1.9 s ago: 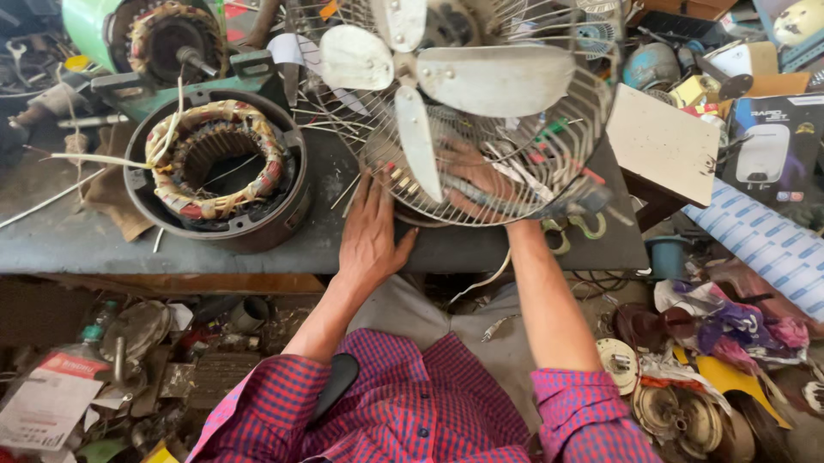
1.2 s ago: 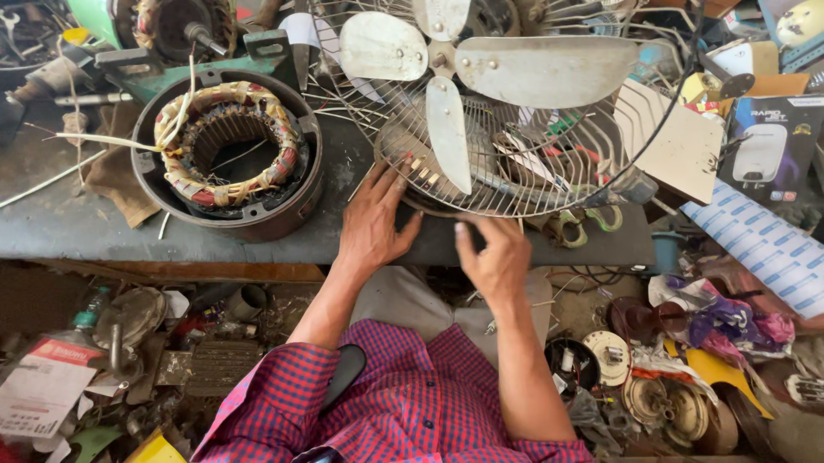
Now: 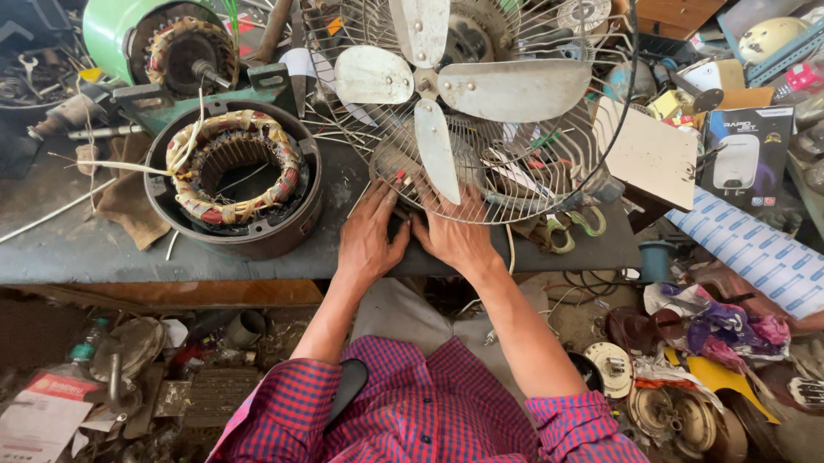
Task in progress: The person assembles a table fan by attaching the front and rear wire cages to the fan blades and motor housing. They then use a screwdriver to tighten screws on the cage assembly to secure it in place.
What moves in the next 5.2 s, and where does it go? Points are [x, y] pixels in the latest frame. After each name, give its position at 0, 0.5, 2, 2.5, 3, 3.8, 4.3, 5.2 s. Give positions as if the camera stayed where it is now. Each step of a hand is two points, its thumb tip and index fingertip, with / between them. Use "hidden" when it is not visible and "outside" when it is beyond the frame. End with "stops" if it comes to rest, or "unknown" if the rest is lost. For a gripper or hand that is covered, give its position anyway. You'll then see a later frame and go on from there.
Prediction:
front wire fan cage with grey logo disc: hidden hidden outside outside outside [449, 110] [437, 107] [454, 187]
left hand: [404, 223]/[396, 179] [407, 221]/[399, 180] [389, 211]/[383, 184] [378, 207]/[373, 178] [353, 179]/[264, 75] [356, 223]/[245, 149] [358, 198]/[291, 148] [357, 230]/[317, 157]
right hand: [414, 218]/[416, 173] [519, 231]/[527, 219] [670, 8]/[684, 1] outside outside [689, 187]/[705, 148] [635, 222]/[671, 163] [586, 305]/[598, 285]

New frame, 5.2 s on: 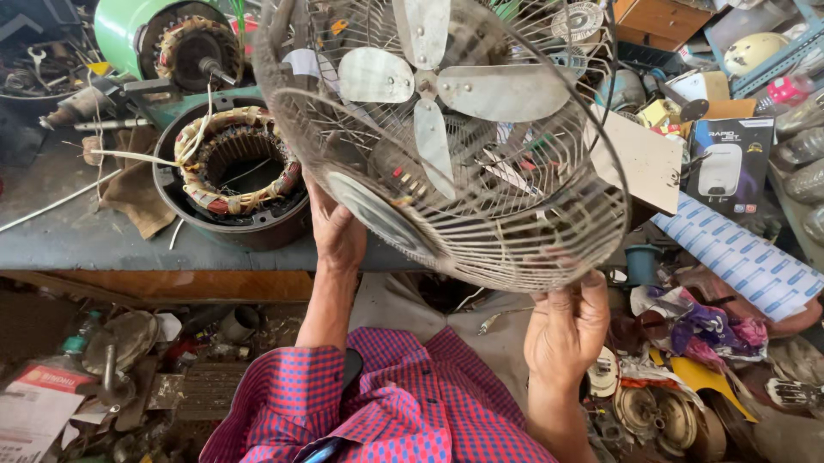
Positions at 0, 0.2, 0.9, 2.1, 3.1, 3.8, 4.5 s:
table fan with metal blades and rear cage: [444, 96] [444, 96] [444, 96] [444, 96] [504, 156] [510, 163] [501, 159]
front wire fan cage with grey logo disc: [438, 174] [450, 181] [430, 115] [427, 98] [517, 123] [521, 129] [524, 120]
left hand: [346, 212]/[311, 145] [358, 213]/[322, 150] [347, 161]/[310, 134] [345, 116]/[305, 106] [436, 128]/[389, 65] [471, 111]/[463, 61] [439, 97]/[429, 79]
right hand: [558, 286]/[568, 267] [557, 293]/[564, 272] [578, 194]/[624, 130] [616, 71]/[602, 55] [640, 126]/[620, 115] [616, 171]/[605, 146] [614, 157]/[604, 121]

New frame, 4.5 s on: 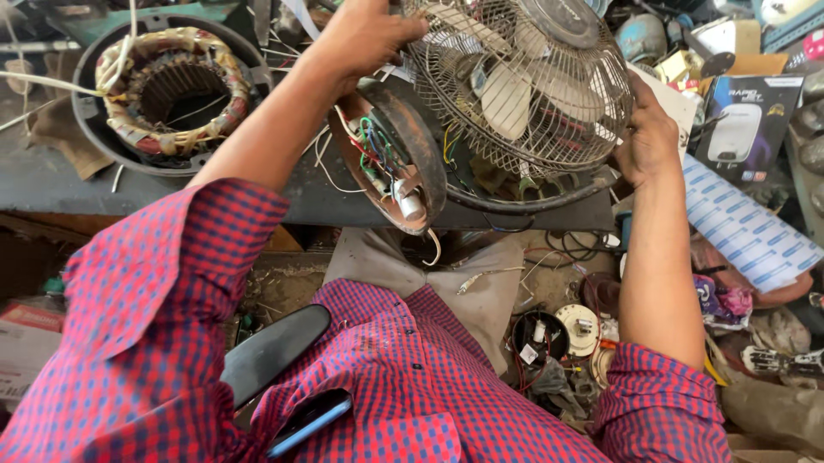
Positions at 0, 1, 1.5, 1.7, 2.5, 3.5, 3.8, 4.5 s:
table fan with metal blades and rear cage: [496, 109] [500, 99] [506, 97] [508, 96] [506, 92] [493, 98] [492, 100] [486, 98]
front wire fan cage with grey logo disc: [528, 64] [531, 53] [544, 48] [548, 47] [551, 40] [545, 53] stops
left hand: [426, 28]/[416, 6] [434, 13]/outside outside outside outside outside outside outside
right hand: [627, 114]/[620, 70] [639, 61]/[614, 54] [642, 52]/[619, 44] [643, 50]/[622, 43] [651, 53]/[626, 46] [611, 151]/[606, 140] [607, 154]/[605, 141] [638, 147]/[643, 136]

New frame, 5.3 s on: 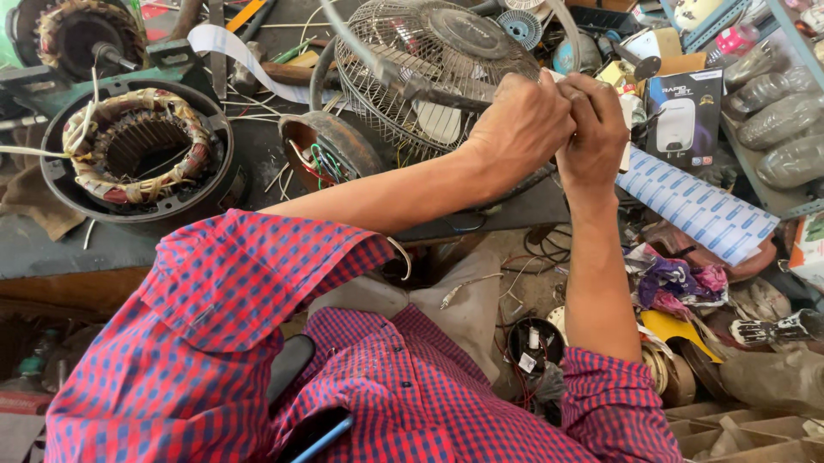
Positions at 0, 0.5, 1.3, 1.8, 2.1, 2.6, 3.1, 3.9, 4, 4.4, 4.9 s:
thin grey cage clamp ring: [444, 32] [438, 78] [431, 95] [429, 101] [429, 104] [431, 108] [443, 106] [436, 100] stops
left hand: [538, 116]/[531, 97] [443, 118]/[450, 45] [361, 113]/[346, 24] [345, 66]/[337, 38] [319, 54]/[319, 41] [316, 62]/[312, 59] [341, 90]/[329, 47] [359, 100]/[338, 44] [361, 90]/[334, 38] [354, 85]/[350, 57] [351, 91]/[334, 44]
right hand: [552, 103]/[559, 89] [555, 128]/[551, 114] [517, 162]/[541, 131] [522, 175]/[538, 145] [524, 177]/[532, 152] [537, 152]/[538, 142] [567, 116]/[565, 108] [553, 114]/[551, 95] [554, 114]/[552, 94] [552, 107]/[549, 86] [553, 88]/[550, 65]

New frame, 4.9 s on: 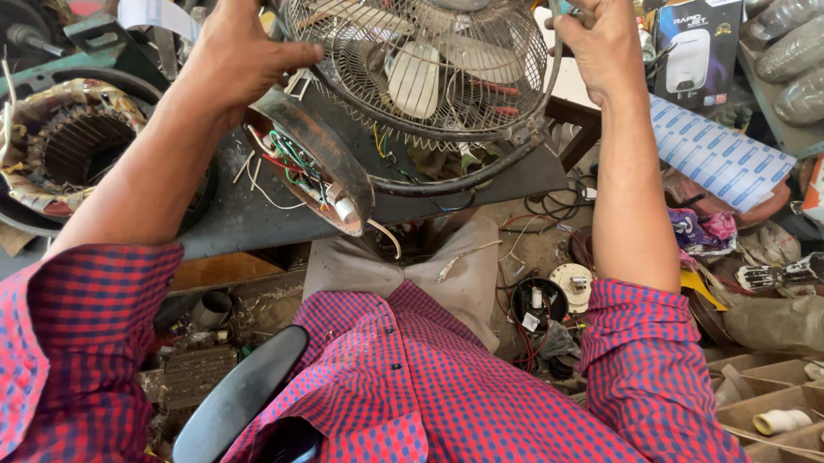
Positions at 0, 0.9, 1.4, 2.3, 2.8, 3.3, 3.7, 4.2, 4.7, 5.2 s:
table fan with metal blades and rear cage: [412, 84] [412, 84] [412, 84] outside [429, 4] [430, 26] [417, 42] [412, 82] [418, 76] [411, 44]
front wire fan cage with grey logo disc: [425, 46] [425, 46] [425, 46] outside outside [440, 18] [421, 31] [413, 68] [421, 63] [419, 33]
thin grey cage clamp ring: [420, 54] [423, 57] [415, 60] outside [418, 31] [419, 50] [409, 54] [406, 83] [412, 82] [406, 56]
left hand: [317, 51]/outside [329, 97]/[295, 5] [324, 102]/outside [235, 119]/outside [290, 53]/[255, 5] [311, 93]/[274, 53] [322, 104]/[278, 76] [346, 134]/[288, 118] [360, 125]/[288, 122] [354, 75]/[271, 74]
right hand: [557, 24]/outside [551, 34]/[544, 2] [546, 47]/[540, 15] [570, 13]/outside [557, 61]/[556, 12] [544, 56]/[536, 22] [521, 53]/[506, 34] [494, 64]/[476, 60] [498, 51]/[484, 49] [500, 42]/[485, 38]

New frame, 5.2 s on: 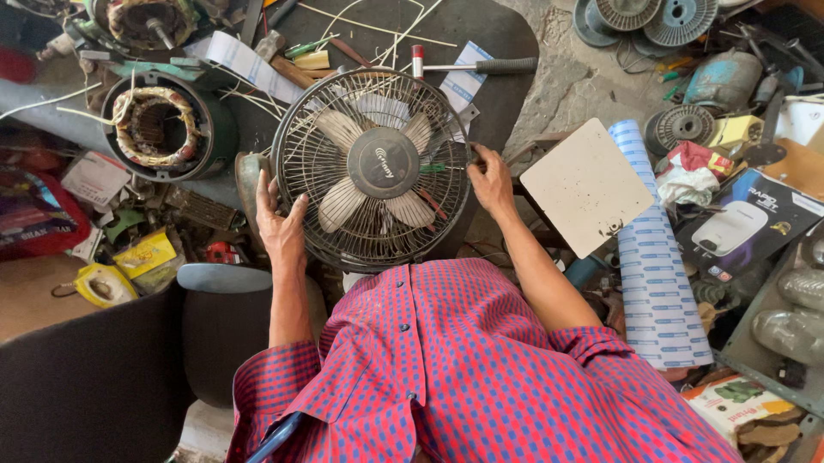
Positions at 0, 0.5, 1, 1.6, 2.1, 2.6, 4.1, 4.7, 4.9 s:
table fan with metal blades and rear cage: [367, 174] [371, 172] [372, 167] [366, 162] [365, 147] [368, 145] stops
front wire fan cage with grey logo disc: [380, 165] [382, 161] [373, 147] [343, 110] outside outside outside stops
thin grey cage clamp ring: [371, 166] [376, 165] [379, 161] [375, 162] [361, 145] [362, 145] [364, 145] stops
left hand: [305, 197]/[262, 171] [293, 199]/[254, 169] [282, 201]/[236, 175] [267, 210]/[217, 192] [270, 192]/[223, 174] [276, 185]/[230, 169] [283, 180]/[248, 161] stops
right hand: [471, 165]/[474, 145] [474, 166]/[477, 150] [500, 143]/[484, 125] [495, 102]/[481, 74] [547, 31]/[544, 17] outside [452, 101]/[454, 84] [443, 80]/[444, 69] [423, 58]/[421, 47]

